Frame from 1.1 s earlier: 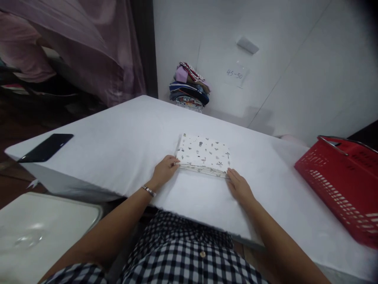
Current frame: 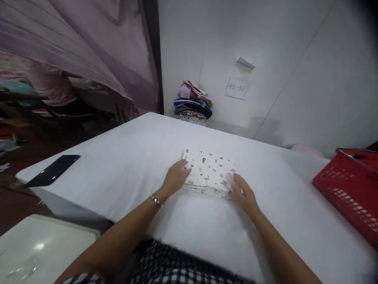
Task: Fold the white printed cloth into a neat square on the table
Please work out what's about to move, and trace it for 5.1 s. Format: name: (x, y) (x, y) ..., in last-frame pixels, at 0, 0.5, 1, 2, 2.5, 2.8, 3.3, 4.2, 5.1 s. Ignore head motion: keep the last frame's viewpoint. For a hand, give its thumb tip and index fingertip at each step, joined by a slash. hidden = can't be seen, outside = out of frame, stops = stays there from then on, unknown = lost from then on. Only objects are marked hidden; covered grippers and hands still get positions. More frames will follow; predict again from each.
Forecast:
white printed cloth: (209, 172) (209, 173) (208, 173) (208, 185) (208, 184) (207, 184) (205, 180) (204, 181) (206, 183)
left hand: (190, 170)/(188, 164) (188, 159)/(182, 160) (188, 159)/(181, 159) (199, 167)/(194, 158) (198, 169)/(194, 159) (198, 169)/(194, 159) (195, 179)/(192, 167) (201, 171)/(198, 160) (183, 167)/(178, 165)
right hand: (233, 185)/(232, 176) (233, 167)/(236, 168) (232, 169)/(233, 173) (221, 173)/(225, 165) (218, 175)/(224, 167) (211, 187)/(216, 177) (210, 186)/(215, 176) (210, 171)/(214, 163) (235, 180)/(240, 175)

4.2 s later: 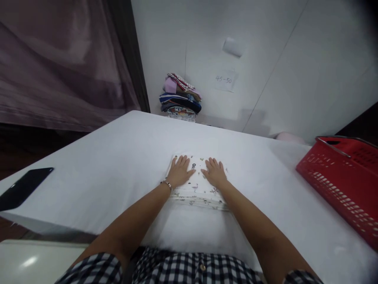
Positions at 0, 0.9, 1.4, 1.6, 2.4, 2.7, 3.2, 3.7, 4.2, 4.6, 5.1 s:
white printed cloth: (198, 180) (200, 182) (203, 183) (204, 185) (202, 181) (200, 182) stops
left hand: (194, 171)/(190, 160) (174, 168)/(170, 167) (178, 175)/(172, 172) (175, 178)/(169, 174) (173, 189)/(170, 181) (172, 193)/(171, 187) (173, 192)/(171, 189) (173, 194)/(170, 189) (172, 193)/(169, 202) (169, 193)/(169, 204) (167, 194)/(169, 203)
right hand: (202, 170)/(206, 161) (228, 176)/(232, 170) (228, 186)/(234, 179) (229, 187)/(236, 177) (178, 170)/(179, 162) (178, 170)/(179, 161) (178, 177)/(174, 171) (176, 184)/(170, 185) (175, 183)/(169, 184) (172, 185)/(164, 185) (169, 189)/(163, 187)

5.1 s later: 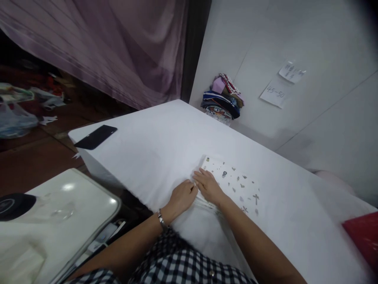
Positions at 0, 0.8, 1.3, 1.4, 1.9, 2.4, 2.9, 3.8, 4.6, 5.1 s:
white printed cloth: (228, 187) (226, 187) (224, 187) (224, 188) (225, 188) (224, 189) (225, 187) (234, 178) (232, 176) (231, 175)
left hand: (195, 186)/(195, 195) (202, 192)/(201, 179) (215, 185)/(213, 173) (214, 186)/(212, 173) (208, 175)/(204, 163) (212, 161)/(206, 164) (216, 160)/(211, 162) (216, 172)/(216, 160) (246, 210)/(251, 205) (250, 210)/(251, 207)
right hand: (197, 182)/(191, 177) (213, 183)/(213, 172) (230, 185)/(232, 175) (235, 188)/(239, 178) (253, 195)/(256, 188) (259, 191)/(257, 188) (254, 186)/(255, 184) (256, 203)/(263, 200) (261, 216)/(265, 207) (258, 213)/(261, 205)

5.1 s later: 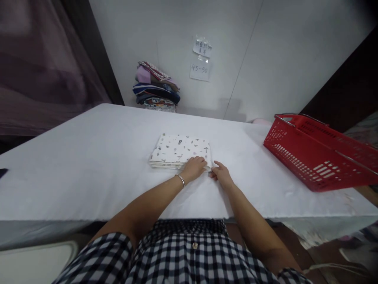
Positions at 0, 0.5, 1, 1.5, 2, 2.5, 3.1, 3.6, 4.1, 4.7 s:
left hand: (205, 169)/(205, 166) (206, 168)/(205, 167) (204, 169)/(207, 164) (205, 168)/(208, 165) (204, 172)/(206, 168) (154, 159)/(158, 160) (153, 157)/(154, 165) (152, 167)/(153, 166) (153, 163)/(157, 167) (157, 164)/(158, 168)

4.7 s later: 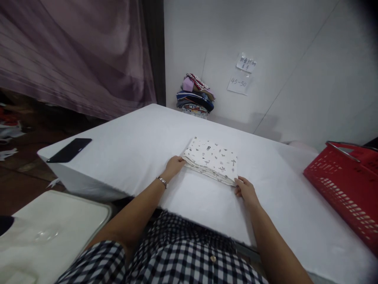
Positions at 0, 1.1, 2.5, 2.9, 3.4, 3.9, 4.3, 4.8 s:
left hand: (185, 161)/(185, 165) (184, 165)/(182, 164) (182, 162)/(180, 164) (181, 162)/(181, 164) (181, 161)/(186, 160) (192, 158)/(197, 156) (194, 166)/(195, 160) (208, 160)/(208, 155)
right hand: (235, 179)/(236, 177) (233, 174)/(235, 174) (231, 177)/(236, 174) (232, 177)/(236, 174) (232, 177)/(236, 174) (233, 177)/(236, 174) (231, 178)/(236, 174) (221, 168)/(223, 159)

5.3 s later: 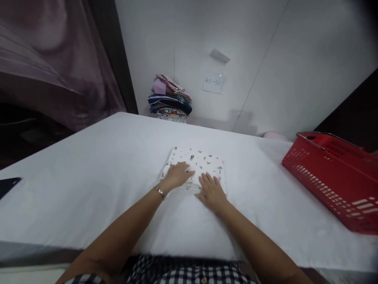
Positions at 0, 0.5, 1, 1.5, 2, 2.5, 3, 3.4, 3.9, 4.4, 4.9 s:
white printed cloth: (194, 169) (196, 170) (198, 172) (198, 174) (198, 174) (198, 174) (198, 173) (198, 172) (195, 170) (206, 173) (212, 179)
left hand: (193, 171)/(190, 167) (186, 168)/(182, 160) (186, 168)/(182, 161) (190, 155)/(184, 148) (189, 156)/(184, 149) (189, 156)/(184, 149) (189, 156)/(184, 148) (189, 156)/(184, 148) (175, 160)/(168, 159) unknown
right hand: (197, 194)/(199, 177) (204, 163)/(208, 156) (209, 164)/(214, 158) (208, 165)/(214, 158) (208, 162)/(213, 157) (202, 160)/(206, 154) (194, 169)/(197, 161) (207, 168)/(210, 160) (225, 176)/(227, 174) (231, 174)/(235, 168) (238, 178)/(239, 173)

